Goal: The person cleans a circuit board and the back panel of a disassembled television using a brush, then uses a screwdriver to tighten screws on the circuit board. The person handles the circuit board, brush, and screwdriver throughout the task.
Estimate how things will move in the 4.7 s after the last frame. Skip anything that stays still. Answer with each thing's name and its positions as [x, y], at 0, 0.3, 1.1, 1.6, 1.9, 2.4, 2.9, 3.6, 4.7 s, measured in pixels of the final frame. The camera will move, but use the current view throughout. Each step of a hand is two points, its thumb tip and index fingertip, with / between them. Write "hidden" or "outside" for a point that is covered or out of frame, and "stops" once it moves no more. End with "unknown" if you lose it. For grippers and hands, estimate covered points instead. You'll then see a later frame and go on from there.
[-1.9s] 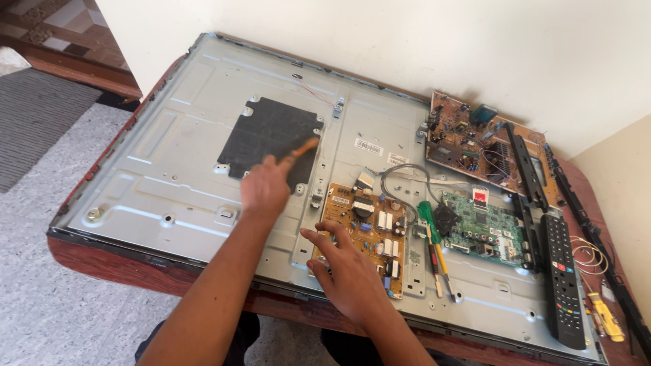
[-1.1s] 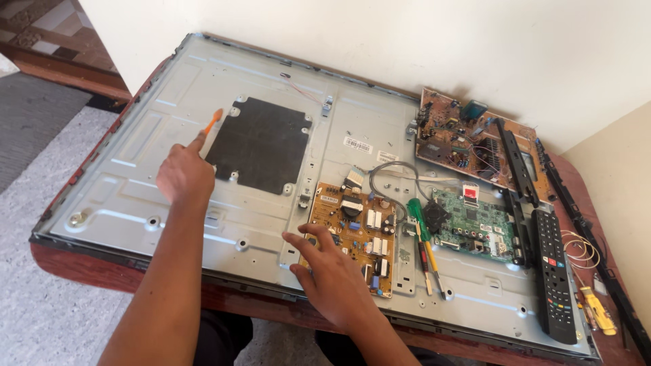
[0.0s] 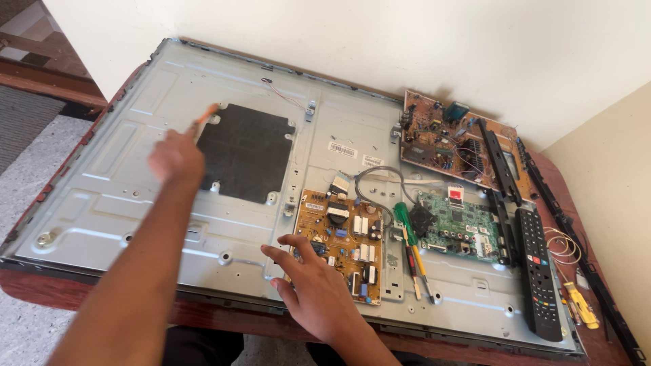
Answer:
orange toothbrush: [198, 124] [254, 143] [257, 137] [255, 156] [257, 159] [239, 186] [237, 199] [219, 208] [202, 169]
left hand: [189, 147]/[199, 124] [233, 160]/[251, 142] [246, 167]/[259, 138] [242, 178]/[260, 152] [242, 183]/[255, 159] [224, 203]/[242, 180] [218, 215]/[238, 196] [192, 226]/[220, 205] [184, 194]/[199, 173]
right hand: [276, 284]/[266, 250] [275, 283]/[266, 248] [281, 281]/[273, 246] [282, 281]/[274, 247] [282, 277]/[274, 245] [283, 277]/[276, 246] [316, 251]/[312, 220] [310, 256]/[304, 225] [299, 261]/[293, 232]

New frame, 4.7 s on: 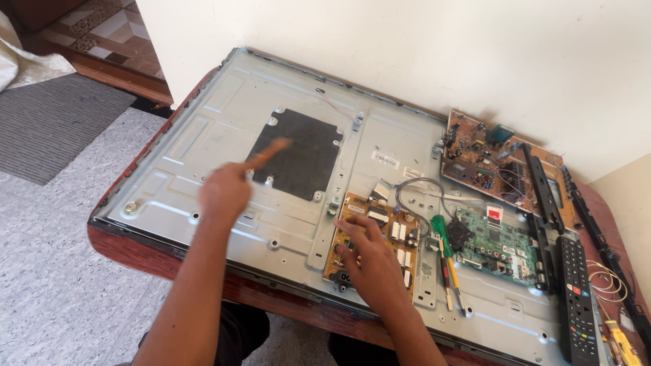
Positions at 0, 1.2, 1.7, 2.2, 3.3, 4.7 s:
orange toothbrush: [258, 160] [279, 154] [275, 162] [241, 165] [253, 177] [250, 183]
left hand: [241, 179]/[256, 163] [261, 170]/[275, 156] [258, 171]/[269, 160] [221, 180]/[234, 164] [230, 188]/[247, 177] [233, 196]/[246, 181]
right hand: [339, 249]/[337, 221] [331, 255]/[326, 230] stops

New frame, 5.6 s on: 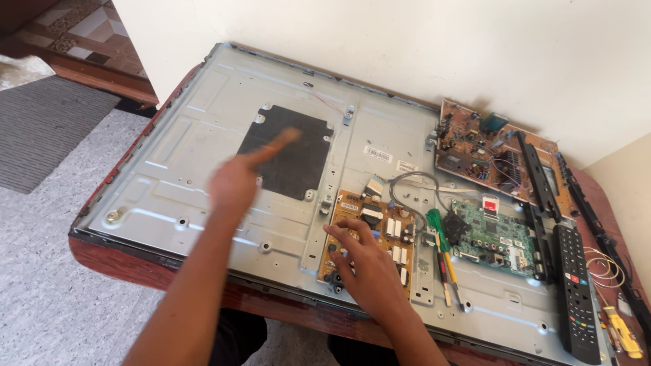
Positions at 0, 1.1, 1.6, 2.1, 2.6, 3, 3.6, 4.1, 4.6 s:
orange toothbrush: [264, 153] [243, 143] [190, 139] [165, 126] [172, 116] [182, 116] [203, 109] [243, 108] [177, 116]
left hand: [250, 171]/[264, 154] [224, 163]/[234, 146] [169, 155]/[185, 141] [143, 147]/[161, 131] [152, 132]/[166, 118] [161, 132]/[176, 119] [187, 124]/[204, 109] [224, 123]/[240, 110] [167, 127]/[166, 124]

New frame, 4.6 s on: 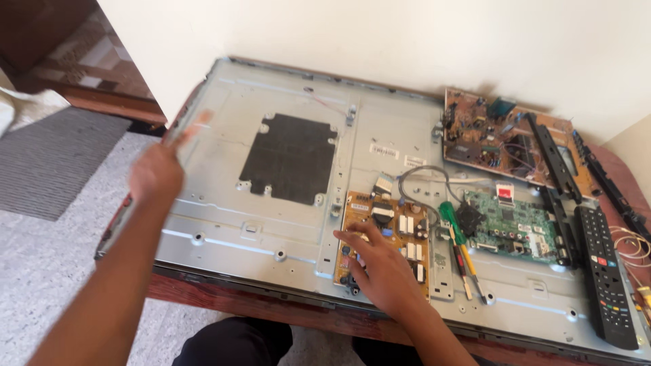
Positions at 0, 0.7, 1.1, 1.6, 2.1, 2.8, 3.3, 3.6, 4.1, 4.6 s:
orange toothbrush: [184, 136] [163, 180] [180, 192] [206, 208] [211, 223] [268, 218] [251, 208] [276, 212] [266, 216] [263, 207]
left hand: [176, 148]/[175, 145] [150, 210]/[162, 186] [164, 219]/[176, 197] [175, 235]/[196, 211] [184, 246]/[204, 220] [239, 240]/[262, 219] [220, 224]/[244, 197] [251, 225]/[274, 209] [233, 224]/[260, 211] [233, 218]/[257, 203]

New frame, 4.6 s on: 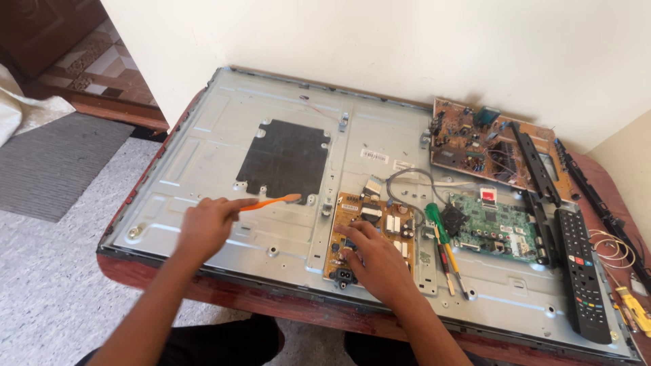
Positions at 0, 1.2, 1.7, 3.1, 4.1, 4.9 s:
orange toothbrush: [259, 204] [252, 215] [240, 231] [240, 271] [259, 281] [235, 245]
left hand: [231, 213]/[255, 201] [221, 224]/[246, 211] [204, 244]/[236, 224] [222, 302]/[236, 267] [229, 288]/[255, 272] [213, 245]/[225, 238]
right hand: [344, 250]/[339, 228] [345, 250]/[339, 228] [344, 249]/[339, 227] [342, 252]/[336, 227] [348, 248]/[342, 224] [398, 248]/[416, 241]

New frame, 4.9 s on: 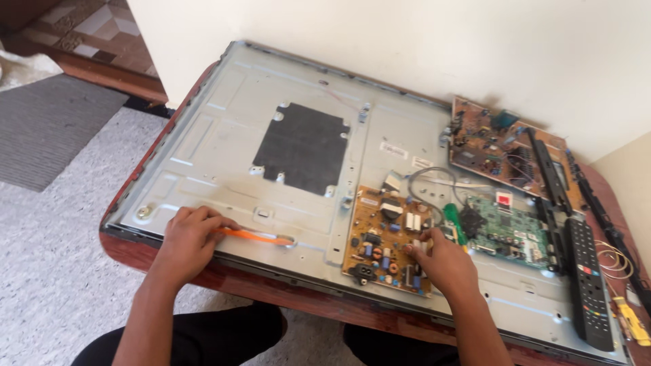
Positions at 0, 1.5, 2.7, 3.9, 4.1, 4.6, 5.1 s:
small yellow-brown power circuit board: [390, 239] [377, 186] [307, 152] [297, 150] stops
left hand: [221, 234]/[233, 227] [216, 219]/[222, 206] [215, 214]/[221, 203] [214, 214]/[219, 203] [214, 215]/[220, 204] [215, 215]/[221, 203] [248, 215]/[258, 201]
right hand: [408, 248]/[425, 242] [399, 191]/[409, 188] [322, 155]/[335, 145] [273, 177]/[274, 160] [273, 176]/[274, 161] [340, 178]/[340, 155] [488, 206]/[492, 191]

